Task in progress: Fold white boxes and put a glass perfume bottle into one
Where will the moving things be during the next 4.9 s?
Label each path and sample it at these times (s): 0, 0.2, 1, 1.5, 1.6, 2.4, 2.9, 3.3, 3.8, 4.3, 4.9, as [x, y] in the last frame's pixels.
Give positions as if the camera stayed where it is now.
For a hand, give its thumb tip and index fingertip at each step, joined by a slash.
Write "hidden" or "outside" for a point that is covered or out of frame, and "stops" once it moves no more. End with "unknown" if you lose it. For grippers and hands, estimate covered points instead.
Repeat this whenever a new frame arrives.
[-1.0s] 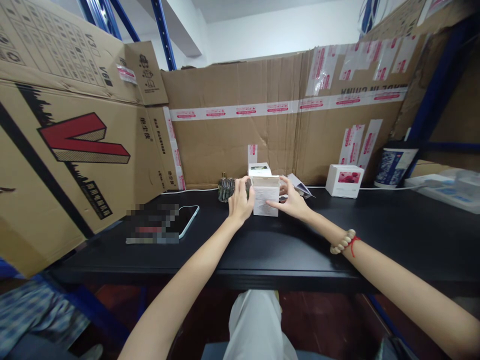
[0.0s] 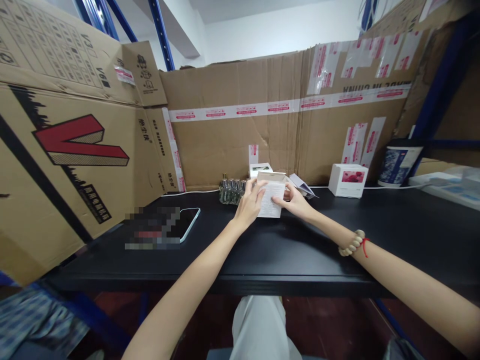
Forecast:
white folding perfume box: [271, 196] [270, 197] [284, 190] [272, 202] [276, 198] [272, 196] [270, 198] [268, 201] [266, 201] [266, 206] [264, 202]
glass perfume bottle: hidden hidden hidden hidden hidden [220, 192] [214, 195] [217, 193] [211, 178] [273, 196] [265, 186]
left hand: [263, 190]/[266, 183] [263, 190]/[264, 183] [278, 209]/[269, 208] [260, 205]/[262, 202] [247, 193]/[245, 192] [224, 195]/[221, 188] [216, 197]/[213, 191] [223, 195]/[214, 186] [215, 182]/[210, 173] [267, 197]/[276, 189] [258, 190]/[262, 175]
right hand: [271, 198]/[275, 188] [273, 195]/[275, 187] [291, 177]/[274, 188] [280, 185]/[272, 196] [283, 184]/[277, 188] [282, 188]/[277, 183] [278, 195]/[279, 181] [272, 208]/[274, 190] [269, 208]/[272, 191] [269, 205]/[270, 200] [267, 206]/[266, 189]

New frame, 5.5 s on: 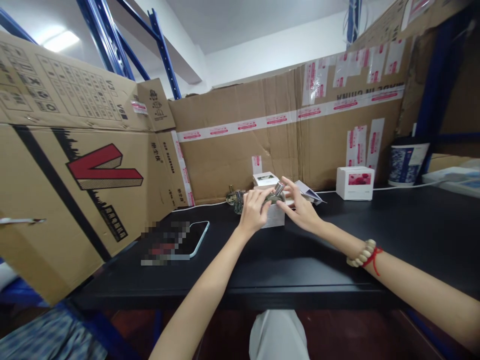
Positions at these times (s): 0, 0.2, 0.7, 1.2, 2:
left hand: [271, 201]/[273, 190] [272, 202]/[275, 191] [276, 201]/[276, 196] [276, 200]/[275, 196] [272, 198]/[269, 203]
right hand: [278, 203]/[281, 180] [281, 196]/[280, 184] [280, 197]/[280, 189] [279, 199]/[279, 190] [277, 197]/[276, 194]

